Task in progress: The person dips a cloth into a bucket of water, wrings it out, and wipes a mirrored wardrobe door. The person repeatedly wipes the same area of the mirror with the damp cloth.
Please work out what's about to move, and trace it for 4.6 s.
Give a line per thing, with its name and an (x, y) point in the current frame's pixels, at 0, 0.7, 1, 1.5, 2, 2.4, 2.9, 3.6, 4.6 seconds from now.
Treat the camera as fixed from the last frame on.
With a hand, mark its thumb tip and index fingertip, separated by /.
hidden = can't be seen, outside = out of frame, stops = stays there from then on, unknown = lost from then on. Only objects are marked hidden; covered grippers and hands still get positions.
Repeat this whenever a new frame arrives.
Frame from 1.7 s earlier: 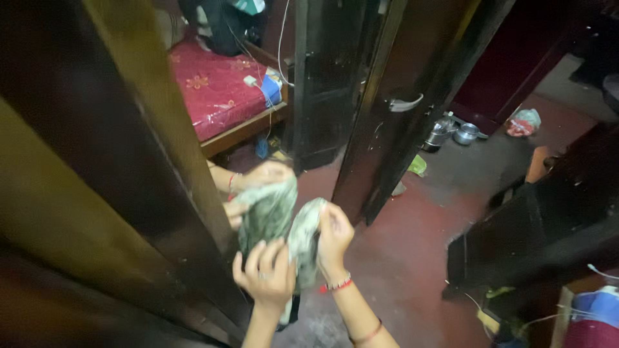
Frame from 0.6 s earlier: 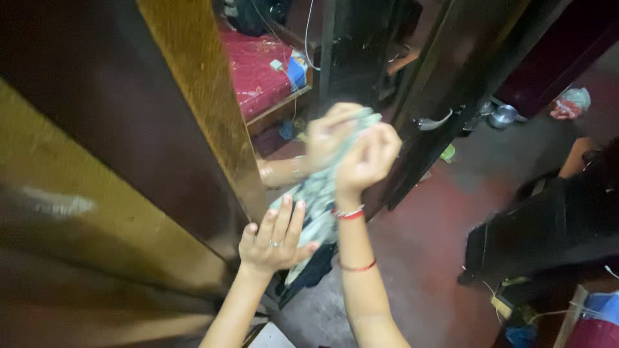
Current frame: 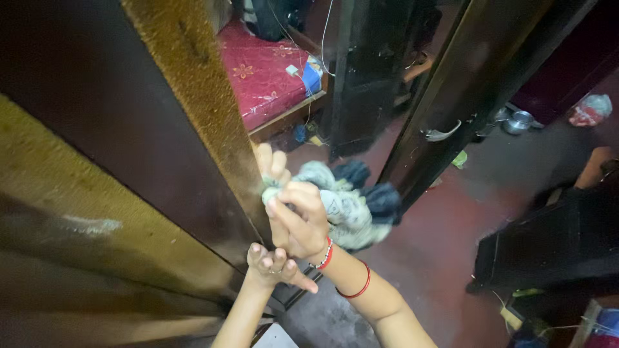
grey-green patterned cloth with navy part: (346, 213) (336, 208) (375, 170) (347, 194) (386, 159) (389, 172) (356, 275) (374, 274) (303, 202)
left hand: (317, 290)/(290, 262) (314, 281)/(297, 238) (315, 276)/(298, 233) (314, 272)/(295, 245) (314, 266)/(297, 238) (313, 231)/(302, 221) (334, 267)/(338, 235) (336, 289)/(347, 239) outside/(294, 246)
right hand: (272, 205)/(272, 203) (304, 154)/(309, 147) (416, 80)/(423, 70) (260, 162)/(262, 158) (442, 33)/(451, 21) (413, 95)/(415, 89) (421, 266)/(433, 247) (404, 285)/(384, 253) (270, 213)/(294, 187)

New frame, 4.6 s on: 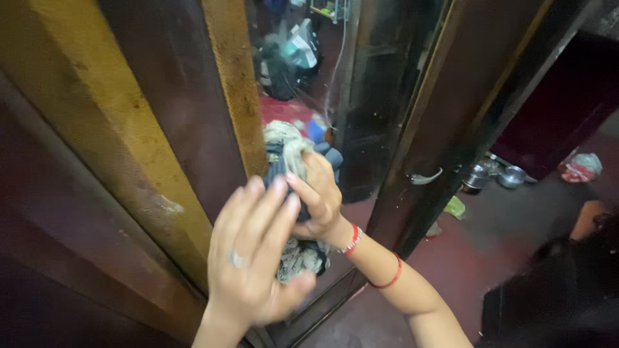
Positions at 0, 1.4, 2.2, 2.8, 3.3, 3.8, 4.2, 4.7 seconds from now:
grey-green patterned cloth with navy part: (295, 189) (332, 184) (303, 172) (310, 196) (307, 224) (304, 247) (312, 206) (313, 212)
left hand: (308, 273)/(285, 202) (312, 228)/(255, 139) (314, 227)/(259, 143) (316, 200)/(281, 157) unknown
right hand: (271, 201)/(287, 172) (315, 123)/(320, 100) (288, 142)/(293, 111) (292, 184)/(315, 153) unknown

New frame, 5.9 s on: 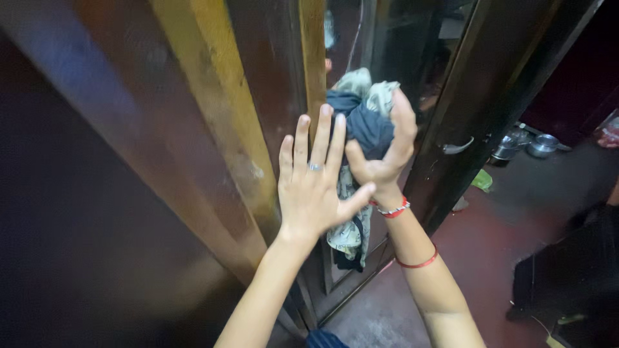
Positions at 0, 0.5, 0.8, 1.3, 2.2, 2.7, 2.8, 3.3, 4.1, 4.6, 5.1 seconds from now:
grey-green patterned cloth with navy part: (360, 150) (358, 89) (348, 95) (347, 104) (354, 122) (356, 112) (356, 113) (342, 100) (329, 112) (340, 123) (352, 133)
left hand: (370, 183)/(337, 118) (380, 183)/(309, 108) (386, 189)/(315, 109) (393, 190)/(315, 108) (361, 151)/(317, 105) (345, 105)/(329, 62) (347, 104)/(325, 66) (318, 96)/(313, 53) (314, 107)/(309, 73) (326, 109)/(320, 82) (328, 115)/(324, 97)
right hand: (351, 138)/(391, 103) (348, 101)/(381, 15) (347, 96)/(358, 18) (348, 96)/(373, 6) (354, 138)/(376, 33) (354, 24)/(360, 6) (340, 24)/(346, 12) (333, 6)/(335, 2) (328, 18)/(321, 9) (337, 15)/(338, 8) (385, 119)/(371, 100)

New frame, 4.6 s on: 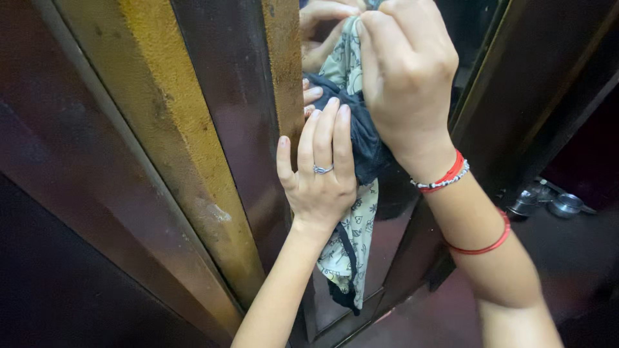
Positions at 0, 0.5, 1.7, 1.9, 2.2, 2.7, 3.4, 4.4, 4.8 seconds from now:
grey-green patterned cloth with navy part: (360, 155) (371, 167) (351, 153) (353, 160) (360, 160) (364, 165) (367, 159) (364, 153) (367, 159)
left hand: (344, 138)/(340, 107) (346, 144)/(344, 123) (326, 133)/(329, 112) (327, 129)/(330, 110) (333, 131)/(335, 113) (337, 132)/(339, 113) (336, 131)/(340, 107) (339, 128)/(344, 106) (340, 127)/(346, 106)
right hand: (366, 34)/(368, 26) (411, 153)/(395, 132) (353, 59)/(344, 50) (356, 51)/(346, 46) (352, 69)/(343, 59) (346, 75)/(338, 64) (354, 65)/(334, 46) (352, 39)/(339, 47) (355, 48)/(346, 46)

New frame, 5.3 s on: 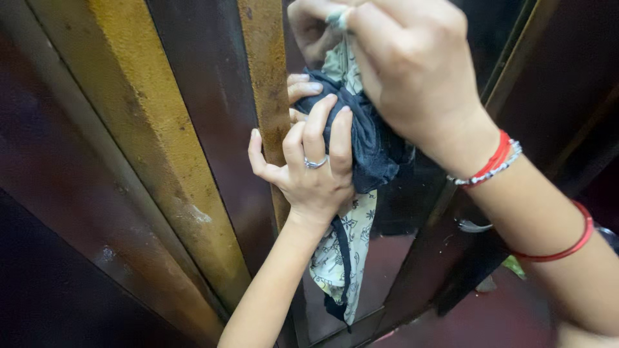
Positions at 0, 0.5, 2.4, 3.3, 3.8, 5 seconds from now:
grey-green patterned cloth with navy part: (366, 159) (360, 168) (373, 170) (352, 161) (356, 157) (374, 203)
left hand: (336, 131)/(343, 109) (336, 132)/(341, 111) (342, 141)/(350, 116) (337, 132)/(336, 116) (337, 128)/(336, 110) (356, 146)/(359, 117)
right hand: (351, 49)/(343, 50) (377, 52)/(376, 43) (345, 44)/(361, 33) (357, 60)/(351, 51) unknown

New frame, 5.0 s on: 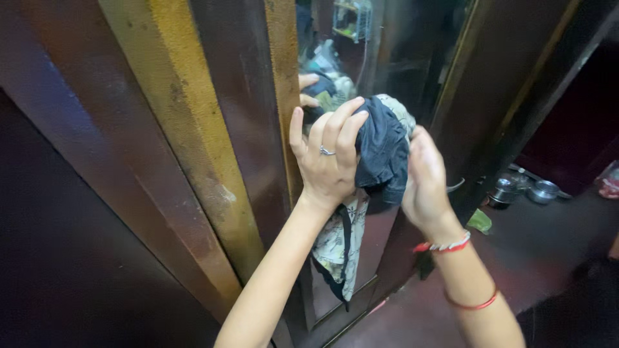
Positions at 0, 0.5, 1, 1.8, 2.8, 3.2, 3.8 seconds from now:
grey-green patterned cloth with navy part: (372, 169) (372, 94) (414, 90) (352, 173) (389, 204) (351, 232) (357, 138)
left hand: (357, 125)/(360, 102) (316, 99)/(319, 24) (332, 97)/(284, 22) (326, 160)/(302, 38) (350, 196)/(302, 144) (356, 246)/(298, 196) (346, 324)/(269, 222)
right hand: (416, 137)/(405, 122) (329, 134)/(347, 84) (420, 17)/outside (307, 165)/(346, 133) (383, 186)/(401, 171) (363, 226)/(358, 217) (328, 163)/(357, 125)

